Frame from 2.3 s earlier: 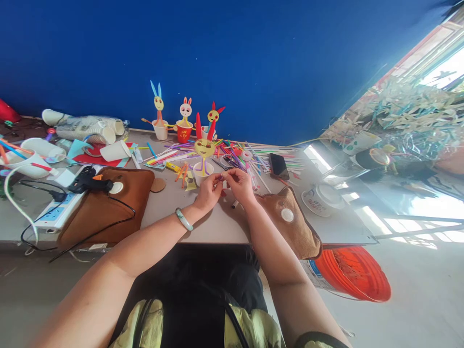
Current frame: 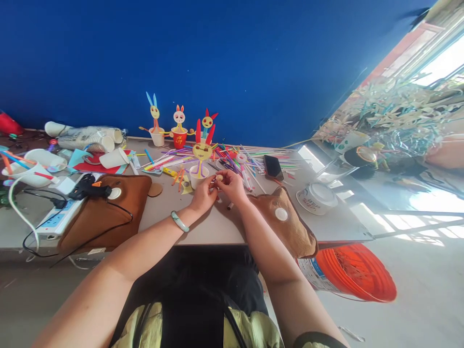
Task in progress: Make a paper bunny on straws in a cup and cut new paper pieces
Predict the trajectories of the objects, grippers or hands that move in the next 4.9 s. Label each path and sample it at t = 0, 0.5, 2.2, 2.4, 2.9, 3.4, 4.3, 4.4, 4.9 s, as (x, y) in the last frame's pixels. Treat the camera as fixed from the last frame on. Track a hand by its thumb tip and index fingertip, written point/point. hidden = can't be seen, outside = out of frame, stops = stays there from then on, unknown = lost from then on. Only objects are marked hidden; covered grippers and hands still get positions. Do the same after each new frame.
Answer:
paper bunny with long red ears in white cup: (201, 161) (204, 160) hidden (121, 112) (124, 116) (118, 109) (128, 110) (129, 110) (137, 120)
right hand: (216, 180)/(216, 175) (220, 179)/(220, 171) (215, 182)/(218, 170) (214, 183)/(215, 172) (213, 186)/(211, 179) (168, 159)/(166, 157) (159, 139)/(157, 139) stops

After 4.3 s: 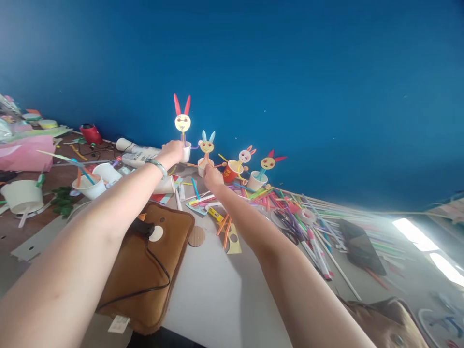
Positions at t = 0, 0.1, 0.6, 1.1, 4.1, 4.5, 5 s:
paper bunny with long red ears in white cup: (187, 139) (188, 139) (192, 149) stops
right hand: (207, 172)/(205, 169) (208, 171)/(206, 168) (207, 170)/(206, 167) (215, 183)/(217, 175) (247, 184)/(248, 178) (256, 180)/(254, 181) (259, 183)/(255, 185)

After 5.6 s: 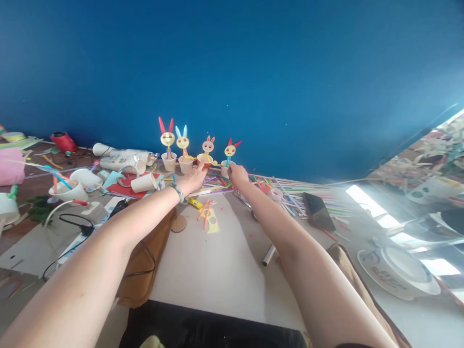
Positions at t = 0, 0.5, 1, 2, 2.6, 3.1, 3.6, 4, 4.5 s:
left hand: (201, 179)/(204, 176) (201, 178)/(204, 176) (203, 176)/(208, 170) (207, 195)/(209, 193) (225, 281)/(224, 277) (189, 281)/(191, 283) (185, 282)/(192, 274) (184, 286)/(192, 285) (211, 262)/(215, 268)
right hand: (231, 171)/(229, 172) (229, 170)/(227, 170) (226, 168)/(225, 170) (233, 192)/(230, 190) (229, 238)/(226, 235) (225, 239)/(220, 232) (226, 233)/(224, 230) (226, 233)/(225, 233) (222, 234)/(223, 236)

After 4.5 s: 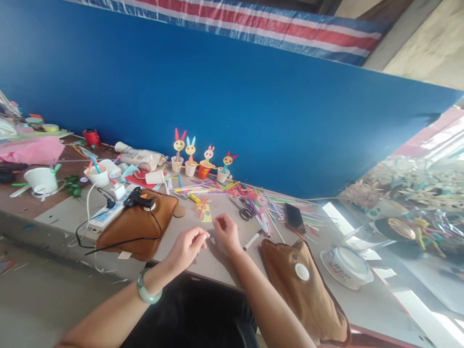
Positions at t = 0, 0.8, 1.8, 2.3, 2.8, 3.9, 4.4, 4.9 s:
left hand: (205, 234)/(207, 241) (226, 212)/(219, 224) stops
right hand: (215, 220)/(215, 223) (224, 213)/(223, 215) (227, 213)/(225, 219) (226, 212)/(223, 220) (230, 210)/(229, 222) (226, 215)/(226, 219) stops

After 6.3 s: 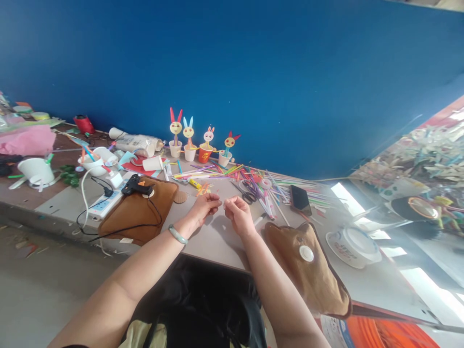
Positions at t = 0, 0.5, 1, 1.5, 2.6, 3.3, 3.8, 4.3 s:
left hand: (224, 201)/(217, 199) (217, 193)/(215, 198) (219, 193)/(213, 196) (227, 208)/(230, 205) (153, 231)/(159, 223) (182, 196)/(181, 192) (151, 155)/(149, 151) (159, 157)/(147, 153)
right hand: (226, 199)/(229, 206) (229, 196)/(226, 202) (229, 198)/(235, 185) (230, 198)/(249, 183) (204, 221)/(209, 213) (214, 236)/(216, 228) (212, 219)/(212, 221) (211, 220)/(210, 223)

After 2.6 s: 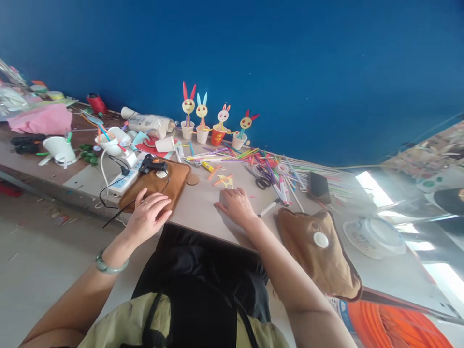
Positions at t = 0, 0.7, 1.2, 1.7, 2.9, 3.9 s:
empty white paper cup: (165, 145) (165, 145) (165, 145) (165, 145) (165, 145) (176, 144)
left hand: (168, 210)/(174, 203) (195, 178)/(194, 174) (164, 136)/(162, 131) (171, 137)/(160, 133) (141, 140)/(142, 135) (164, 158)/(163, 153)
right hand: (216, 203)/(221, 195) (227, 217)/(229, 210) (224, 201)/(224, 204) (223, 202)/(223, 206) (221, 204)/(220, 208) (222, 204)/(219, 207)

